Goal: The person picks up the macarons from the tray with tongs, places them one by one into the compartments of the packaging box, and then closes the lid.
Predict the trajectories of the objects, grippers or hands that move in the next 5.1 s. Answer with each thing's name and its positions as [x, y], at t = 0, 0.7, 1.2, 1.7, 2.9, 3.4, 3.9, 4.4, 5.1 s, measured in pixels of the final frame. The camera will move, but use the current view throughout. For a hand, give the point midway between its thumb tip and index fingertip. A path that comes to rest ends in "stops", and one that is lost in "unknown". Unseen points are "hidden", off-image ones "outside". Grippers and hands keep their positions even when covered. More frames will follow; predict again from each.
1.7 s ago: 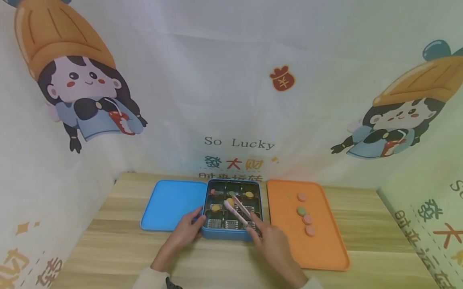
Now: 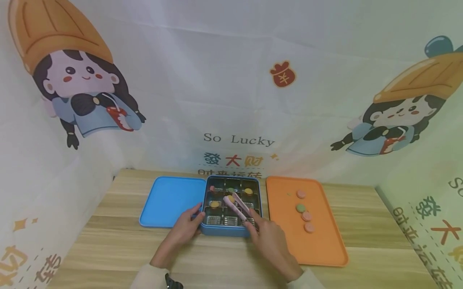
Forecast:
pink tongs: [241, 210] [245, 212] [250, 207] [283, 201] [309, 208] [307, 208] [305, 208] [294, 206] [273, 210]
pink macaron: [301, 193] [301, 193] [301, 193] [301, 193] [303, 195] [301, 195] [298, 195] [286, 193] [262, 195]
right hand: [241, 210] [244, 211] [250, 208] [277, 203] [300, 207] [297, 209] [296, 211] [287, 208] [270, 210]

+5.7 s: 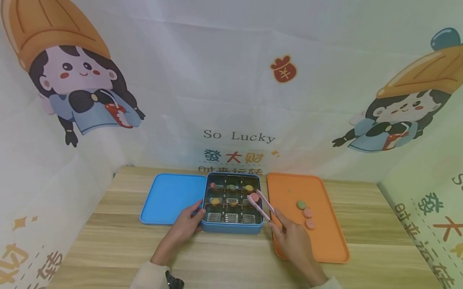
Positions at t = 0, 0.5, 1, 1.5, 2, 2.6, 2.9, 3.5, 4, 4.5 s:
pink tongs: [266, 211] [266, 211] [272, 212] [297, 209] [313, 218] [310, 217] [305, 215] [295, 217] [281, 221] [273, 224]
green macaron: [301, 205] [301, 205] [301, 205] [301, 205] [302, 204] [300, 203] [294, 201] [282, 201] [268, 203] [257, 209]
right hand: [264, 211] [263, 211] [269, 210] [290, 209] [305, 216] [302, 215] [299, 215] [290, 216] [279, 221] [271, 225]

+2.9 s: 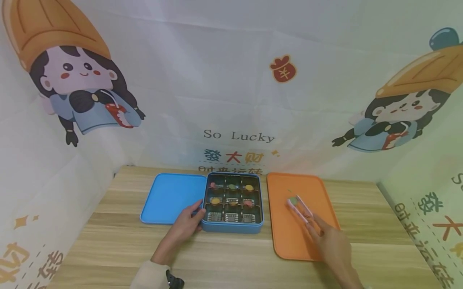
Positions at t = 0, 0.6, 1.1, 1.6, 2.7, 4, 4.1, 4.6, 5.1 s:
pink tongs: [305, 215] [295, 216] [281, 220] [272, 224] [297, 219] [321, 228] [321, 227] [317, 226] [307, 222]
green macaron: [294, 201] [282, 201] [267, 203] [256, 208] [250, 218] stops
pink macaron: [308, 212] [308, 212] [308, 212] [308, 212] [308, 212] [309, 212] [308, 212] [304, 211] [295, 207]
right hand: [299, 214] [290, 216] [279, 220] [271, 224] [291, 220] [314, 227] [314, 227] [310, 226] [301, 223]

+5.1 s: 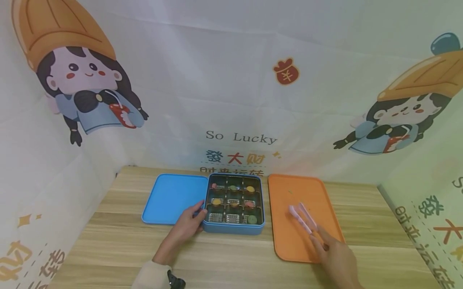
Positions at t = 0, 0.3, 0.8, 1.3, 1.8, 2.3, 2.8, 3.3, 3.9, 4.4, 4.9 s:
pink tongs: [307, 224] [302, 220] [284, 222] [261, 227] [258, 229] [257, 228] [254, 227] [251, 226] [251, 226] [272, 225] [303, 227]
pink macaron: [297, 209] [291, 206] [272, 207] [249, 214] [245, 216] [243, 216] [240, 217] [238, 216] [234, 220] stops
right hand: [302, 224] [297, 223] [282, 225] [264, 229] [260, 230] [258, 228] [256, 230] [253, 229] [253, 227] [271, 225] [301, 228]

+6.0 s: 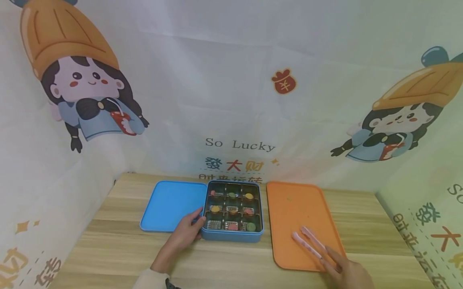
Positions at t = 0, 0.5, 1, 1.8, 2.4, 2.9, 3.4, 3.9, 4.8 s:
pink tongs: [315, 248] [325, 245] [323, 246] [305, 231] [291, 224] [276, 224] [251, 228] [236, 227] [231, 229]
pink macaron: [307, 233] [310, 232] [310, 232] [293, 216] [279, 210] [263, 210] [237, 215] [220, 215] [216, 218]
right hand: [311, 246] [321, 244] [320, 246] [302, 233] [289, 227] [276, 226] [253, 228] [238, 227] [232, 228]

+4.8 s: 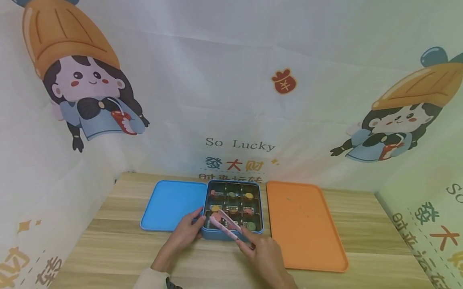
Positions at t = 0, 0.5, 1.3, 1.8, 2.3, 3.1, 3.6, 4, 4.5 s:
pink tongs: [231, 229] [230, 228] [237, 227] [260, 218] [279, 221] [286, 231] [287, 232] [286, 232] [288, 236]
left hand: [200, 207] [200, 207] [200, 207] [200, 207] [200, 207] [200, 206] [200, 207] [190, 204] [162, 202]
right hand: [233, 227] [233, 227] [240, 225] [260, 224] [274, 225] [283, 236] [281, 241] [278, 223] [236, 206]

